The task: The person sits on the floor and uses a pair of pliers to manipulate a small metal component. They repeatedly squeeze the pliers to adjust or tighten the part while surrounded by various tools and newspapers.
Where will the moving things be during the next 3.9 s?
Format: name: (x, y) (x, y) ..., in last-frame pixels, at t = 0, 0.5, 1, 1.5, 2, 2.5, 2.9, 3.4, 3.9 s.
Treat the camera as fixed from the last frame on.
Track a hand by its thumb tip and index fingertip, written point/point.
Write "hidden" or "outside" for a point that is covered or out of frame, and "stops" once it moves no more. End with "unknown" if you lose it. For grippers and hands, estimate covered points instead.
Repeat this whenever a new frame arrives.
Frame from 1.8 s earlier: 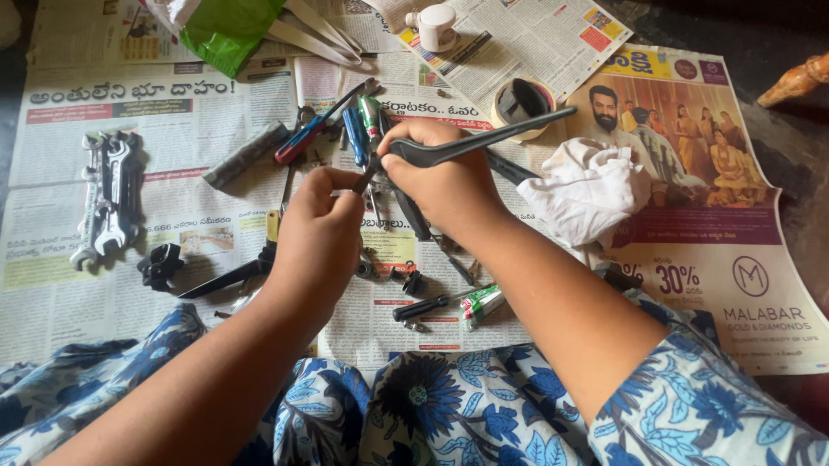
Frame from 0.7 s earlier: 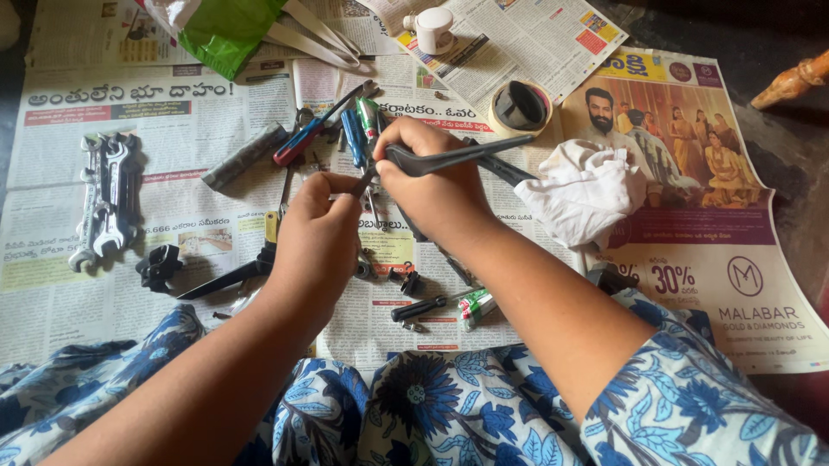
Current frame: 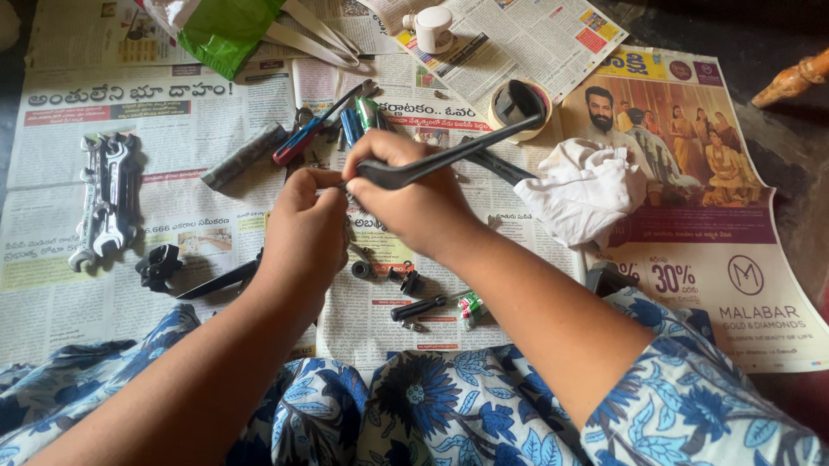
black long-handled brush: (417, 170) (414, 172) (441, 160) (443, 158) (439, 157) (425, 166) (420, 173) (427, 169) (432, 160)
small metal open-end spanner: (343, 189) (345, 181) (347, 173) (345, 173) (345, 178) (330, 179) (325, 182) (334, 179) (339, 177)
left hand: (343, 193)/(349, 184) (341, 185)/(349, 178) (339, 190)/(349, 175) (339, 190)/(346, 176) (340, 189)/(347, 178) (330, 188)/(332, 178) (326, 179)/(330, 177) (330, 190)/(336, 177) (333, 189)/(341, 177)
right hand: (355, 184)/(355, 180) (350, 186)/(353, 180) (365, 169)/(377, 138) (373, 154)/(372, 131) (368, 163)/(362, 145) (357, 182)/(347, 167) (344, 195)/(332, 176) (358, 185)/(350, 171) (362, 179)/(353, 165)

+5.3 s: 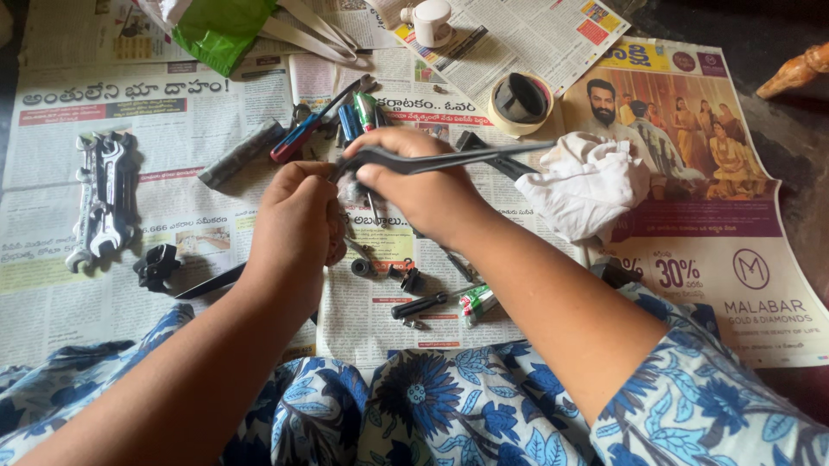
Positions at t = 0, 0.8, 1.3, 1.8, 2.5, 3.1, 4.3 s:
right hand: (367, 176)/(357, 160) (377, 154)/(369, 128) (364, 165)/(350, 143) (377, 149)/(370, 128) (359, 176)/(344, 154) (347, 189)/(329, 171) (371, 165)/(359, 145)

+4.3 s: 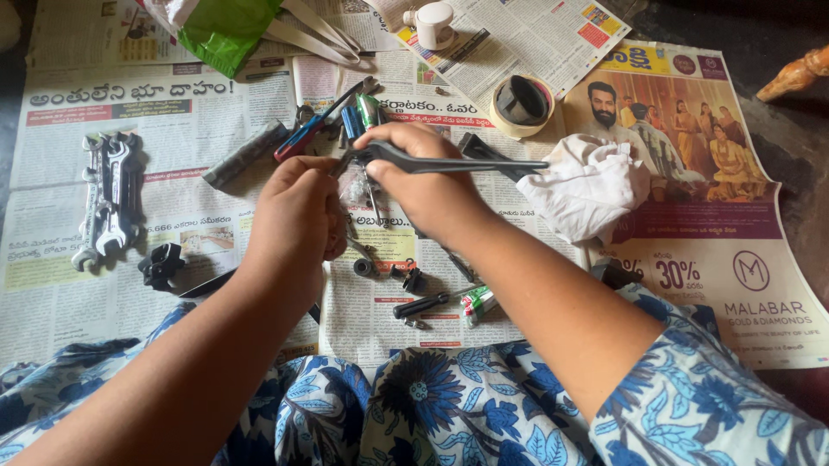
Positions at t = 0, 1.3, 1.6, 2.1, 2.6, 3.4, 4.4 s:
black long-handled brush: (433, 164) (426, 171) (411, 187) (408, 189) (412, 183) (394, 201) (402, 197)
right hand: (374, 165)/(362, 145) (375, 162)/(363, 140) (358, 183)/(338, 166) (363, 177)/(343, 163) (364, 173)/(345, 159) (344, 186)/(332, 170) (355, 169)/(345, 147)

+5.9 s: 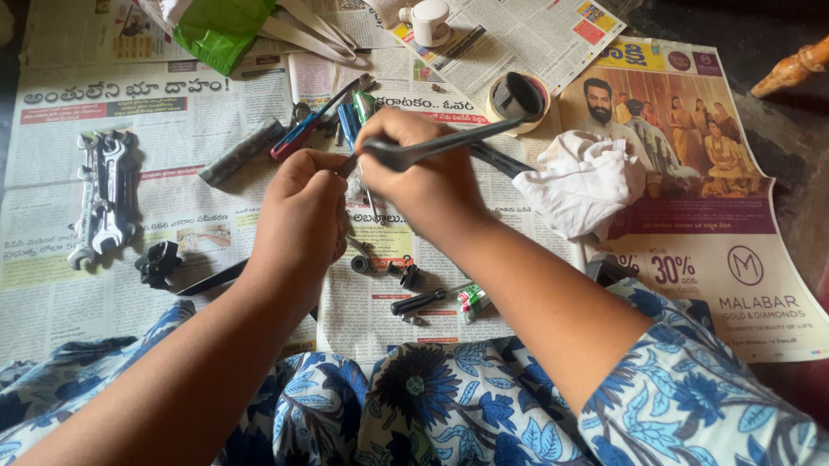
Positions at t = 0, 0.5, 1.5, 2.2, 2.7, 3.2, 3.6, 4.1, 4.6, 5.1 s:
black long-handled brush: (425, 149) (449, 134) (425, 161) (416, 156) (413, 162) (500, 111) (504, 114) (512, 115) (512, 119) (464, 137)
small metal open-end spanner: (347, 167) (351, 160) (348, 174) (347, 175) (351, 167) (355, 157) (356, 153) (354, 151) (357, 157) (355, 164)
left hand: (338, 180)/(350, 166) (341, 175)/(352, 159) (340, 181)/(351, 173) (339, 186)/(351, 173) (335, 180)/(348, 168) (341, 173)/(354, 152) (327, 164)/(365, 146) (336, 160)/(356, 144) (350, 176)/(360, 157) (353, 179)/(360, 162)
right hand: (362, 162)/(366, 154) (380, 150)/(385, 138) (356, 169)/(359, 158) (361, 165)/(363, 161) (348, 179)/(348, 173) (412, 124)/(418, 121) (412, 123)/(417, 110) (419, 118)/(428, 107) (406, 116)/(410, 103) (371, 154)/(374, 138)

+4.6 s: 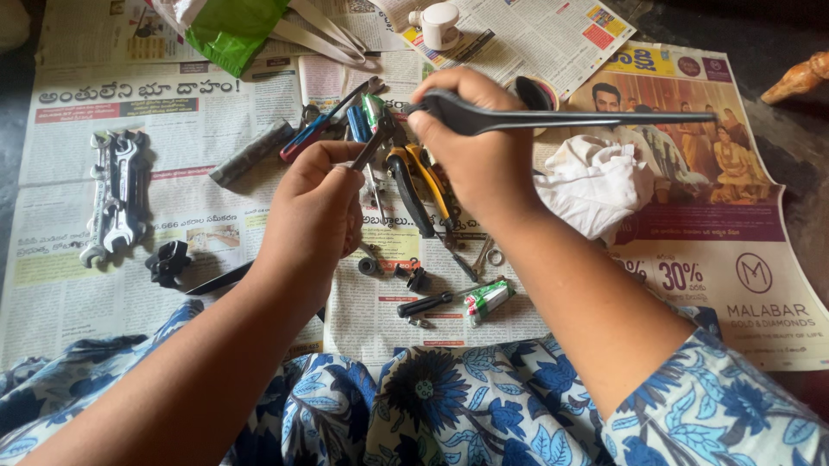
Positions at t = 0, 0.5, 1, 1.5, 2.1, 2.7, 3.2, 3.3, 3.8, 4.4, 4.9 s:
black long-handled brush: (521, 119) (472, 137) (466, 143) (453, 149) (436, 150) (439, 143) (450, 139) (448, 142) (443, 137) (426, 145) (445, 150)
small metal open-end spanner: (364, 157) (361, 163) (367, 168) (366, 170) (359, 178) (364, 174) (360, 169) (361, 168) (365, 167) (365, 173) (364, 179)
left hand: (357, 175)/(367, 157) (359, 179)/(367, 161) (366, 182)/(371, 164) (365, 186)/(370, 168) (357, 185)/(364, 173) (361, 185)/(370, 175) (355, 186)/(365, 172) (354, 188)/(364, 172) (357, 186)/(366, 175) stops
right hand: (414, 116)/(418, 102) (378, 154)/(382, 138) (386, 149)/(392, 135) (382, 156)/(387, 141) (369, 178)/(372, 164) (381, 165)/(384, 148) (380, 158)/(385, 146) (380, 161)/(385, 148) (390, 156)/(392, 148) (388, 156)/(390, 152) (378, 165)/(376, 153)

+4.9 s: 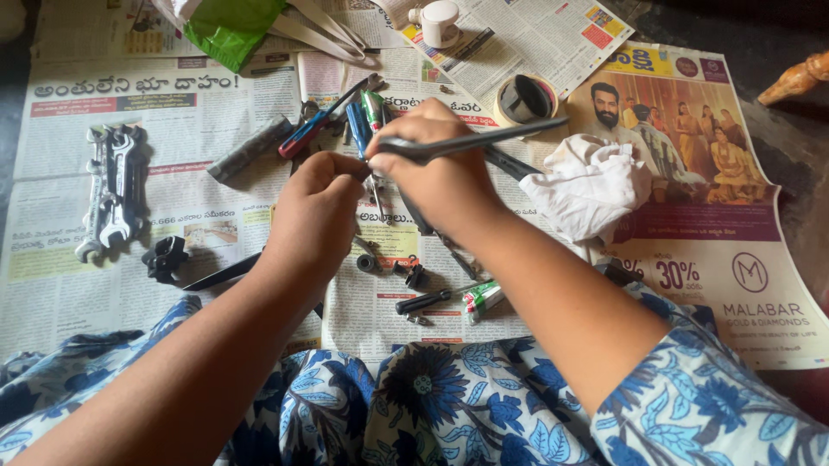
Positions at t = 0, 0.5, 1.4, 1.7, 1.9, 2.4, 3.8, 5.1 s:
black long-handled brush: (446, 146) (457, 131) (444, 132) (454, 133) (437, 143) (435, 150) (507, 108) (445, 144)
small metal open-end spanner: (364, 175) (365, 175) (362, 184) (364, 179) (354, 185) (357, 184) (371, 175) (346, 180)
left hand: (355, 183)/(366, 175) (358, 184)/(369, 177) (355, 180)/(364, 181) (357, 190)/(368, 184) (349, 183)/(358, 181) (356, 190)/(365, 186) (356, 165)/(373, 168) (345, 188)/(357, 184)
right hand: (378, 161)/(376, 149) (380, 156)/(382, 146) (357, 166)/(360, 161) (372, 159)/(376, 150) (357, 174)/(358, 165) (367, 181)/(363, 164) (419, 124)/(415, 114) (358, 178)/(349, 165)

